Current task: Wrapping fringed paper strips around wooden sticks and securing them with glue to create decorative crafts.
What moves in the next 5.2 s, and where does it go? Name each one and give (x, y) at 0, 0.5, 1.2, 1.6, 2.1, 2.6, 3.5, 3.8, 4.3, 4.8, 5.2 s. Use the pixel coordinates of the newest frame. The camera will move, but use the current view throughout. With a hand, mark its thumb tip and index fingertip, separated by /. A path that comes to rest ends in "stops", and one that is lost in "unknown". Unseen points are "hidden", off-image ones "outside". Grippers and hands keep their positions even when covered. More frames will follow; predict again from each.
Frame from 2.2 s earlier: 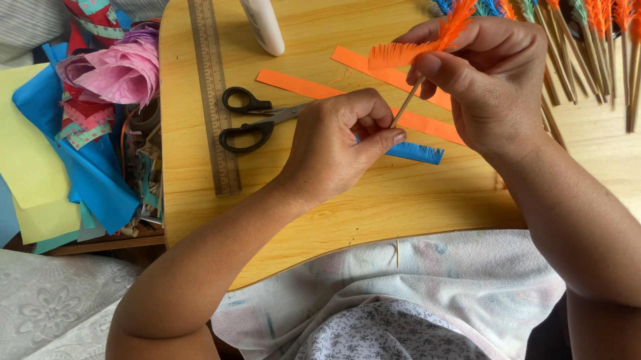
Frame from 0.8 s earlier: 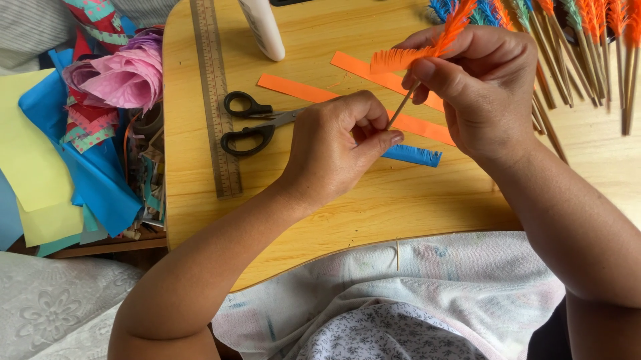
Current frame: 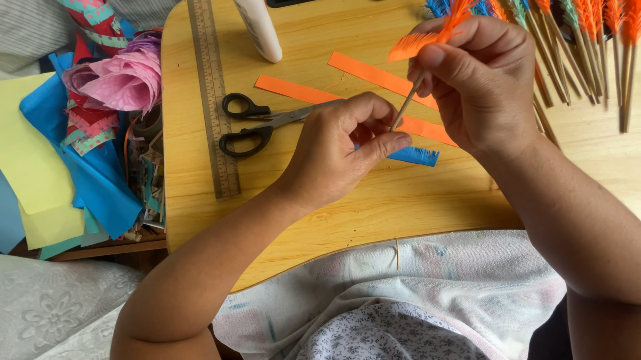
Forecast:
wooden stick with orange fringed paper: (431, 58) (442, 55) (441, 57) (438, 58) (437, 61) (439, 59) (416, 70) (400, 84) (387, 84) stops
left hand: (409, 139)/(391, 138) (403, 136)/(415, 146) (404, 134)/(404, 143) (406, 135)/(405, 142) (408, 139)/(401, 143) (410, 139)/(401, 146) (404, 123)/(396, 113) (382, 98)/(378, 81) (360, 77)/(359, 85) stops
right hand: (424, 54)/(439, 53) (443, 50)/(454, 46) (433, 53)/(431, 44) (429, 59)/(438, 61) (426, 64)/(435, 64) (428, 66)/(436, 61) (405, 79)/(410, 70) (386, 101)/(386, 92) (381, 119)/(382, 89) (385, 107)/(393, 78) (388, 93)/(386, 77)

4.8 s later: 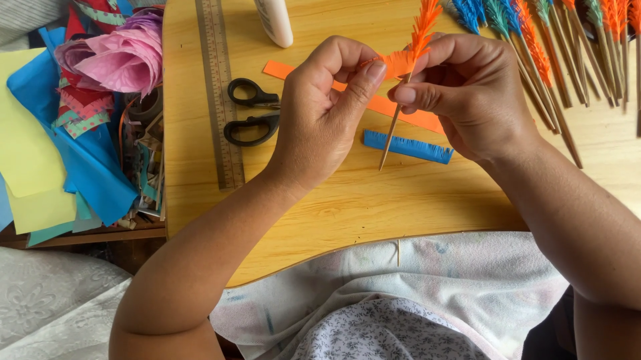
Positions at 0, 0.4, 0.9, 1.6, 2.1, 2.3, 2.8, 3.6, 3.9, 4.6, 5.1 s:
wooden stick with orange fringed paper: (409, 72) (406, 70) (405, 69) (404, 67) (412, 61) (418, 59) (412, 54) (417, 54) (420, 54) (428, 54) (413, 50)
left hand: (378, 65)/(379, 74) (378, 65)/(378, 73) (381, 66)/(378, 73) (382, 65)/(381, 74) (375, 60)/(376, 73) (409, 103)/(378, 98) (402, 103)/(397, 100) (396, 107)/(397, 107) (396, 106)/(400, 108) (404, 106)/(404, 107) (396, 100)/(391, 103)
right hand: (403, 99)/(413, 69) (406, 84)/(405, 68) (399, 85)/(399, 70) (399, 83)/(393, 69) (409, 68)/(414, 63) (421, 59)/(423, 50) (425, 82)/(424, 33) (454, 41)/(434, 43) (437, 49)/(426, 40) (468, 37)/(418, 28) (405, 73)/(415, 58)

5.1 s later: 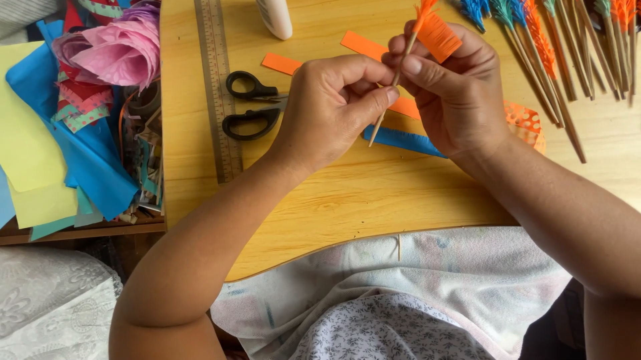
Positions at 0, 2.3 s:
wooden stick with orange fringed paper: (413, 42) (383, 55)
white glue bottle: (274, 14) outside
left hand: (396, 93)/(390, 96) outside
right hand: (405, 66)/(415, 51) (382, 74)/(383, 60)

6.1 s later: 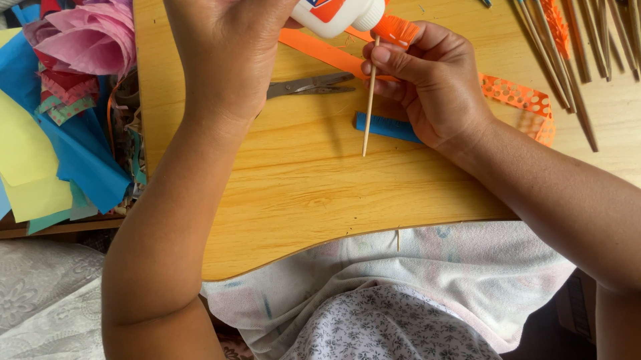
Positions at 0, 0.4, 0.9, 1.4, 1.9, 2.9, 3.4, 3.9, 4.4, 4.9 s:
wooden stick with orange fringed paper: (379, 45) (380, 41) (378, 39) (376, 36) (377, 38) (375, 35) (413, 11) outside outside outside
right hand: (374, 54)/(387, 45) (374, 55)/(386, 43) (373, 56)/(383, 44) (370, 57)/(382, 46) (371, 58)/(383, 45) (371, 58)/(381, 44) (405, 34)/(421, 22) (476, 1)/outside outside outside

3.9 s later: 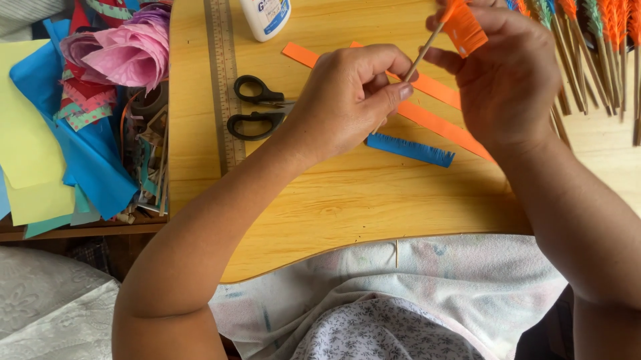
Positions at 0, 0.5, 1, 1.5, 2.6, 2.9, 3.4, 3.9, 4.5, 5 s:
wooden stick with orange fringed paper: (443, 25) (456, 31) (457, 32) (453, 29) (442, 32) (446, 28) (489, 67) (488, 68) (468, 55) (474, 61)
left hand: (410, 91)/(403, 97) (398, 91)/(408, 86) (401, 87)/(415, 87) (411, 64)/(418, 82) (412, 62)/(419, 74) (411, 65)/(427, 64) (436, 98)/(451, 108) (435, 104)/(448, 115) (430, 92)/(444, 99) (431, 93)/(446, 94)
right hand: (477, 38)/(450, 19) (473, 32)/(469, 34) (461, 34)/(468, 35) (454, 34)/(465, 33) (457, 38)/(451, 36) (477, 45)/(450, 33) (492, 69)/(485, 62) (483, 79)/(487, 54) (467, 61)/(472, 42) (473, 71)/(485, 48)

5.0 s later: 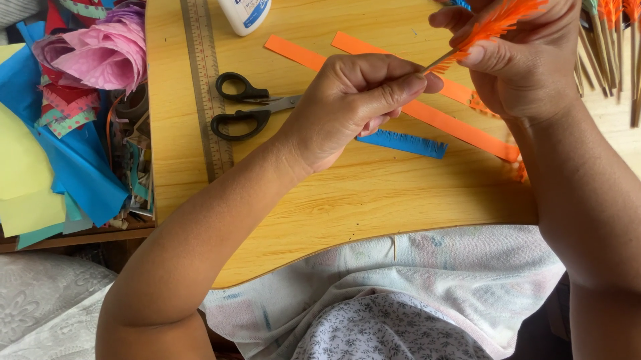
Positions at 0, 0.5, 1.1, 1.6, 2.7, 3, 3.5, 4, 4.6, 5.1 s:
wooden stick with orange fringed paper: (465, 46) (454, 34) (437, 24) stops
left hand: (420, 83)/(437, 83) (419, 74)/(433, 64) (403, 57)/(422, 61) (404, 66)/(420, 71) (404, 64)/(418, 59) (404, 65)/(416, 60) (407, 68)/(421, 65) (407, 68)/(419, 64) (409, 67)/(419, 69) (409, 68)/(419, 70)
right hand: (465, 58)/(477, 31) (449, 40)/(465, 23) (440, 20)/(450, 18) (437, 24)/(450, 24) (437, 21)/(450, 28) (434, 22)/(448, 26) (438, 24)/(451, 27) (435, 19)/(452, 32) (433, 22)/(450, 31) (425, 27)/(452, 34)

